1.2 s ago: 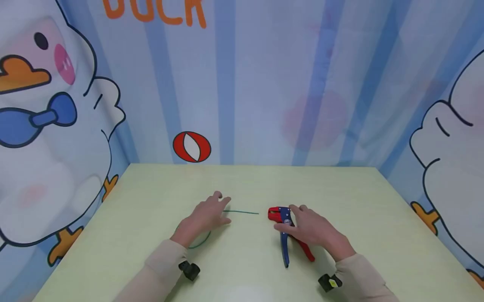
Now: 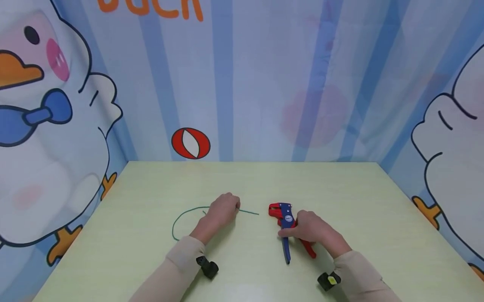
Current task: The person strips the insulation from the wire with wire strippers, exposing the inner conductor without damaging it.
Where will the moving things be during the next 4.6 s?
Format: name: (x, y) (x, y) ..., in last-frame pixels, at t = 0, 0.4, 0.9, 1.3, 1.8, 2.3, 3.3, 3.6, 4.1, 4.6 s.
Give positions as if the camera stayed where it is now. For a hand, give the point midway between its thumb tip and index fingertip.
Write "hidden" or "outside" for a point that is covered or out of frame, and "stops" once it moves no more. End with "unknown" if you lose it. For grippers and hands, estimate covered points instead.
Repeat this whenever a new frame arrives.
thin green wire: (194, 209) (192, 211) (184, 227) (188, 213) (190, 211) (185, 215) (191, 207) (191, 207) (192, 204) (194, 203)
red and blue wire stripper: (288, 223) (288, 223) (289, 222) (282, 220) (286, 208) (277, 214) stops
right hand: (284, 226) (284, 226) (284, 226) (275, 223) (271, 210) (264, 218) (262, 223) stops

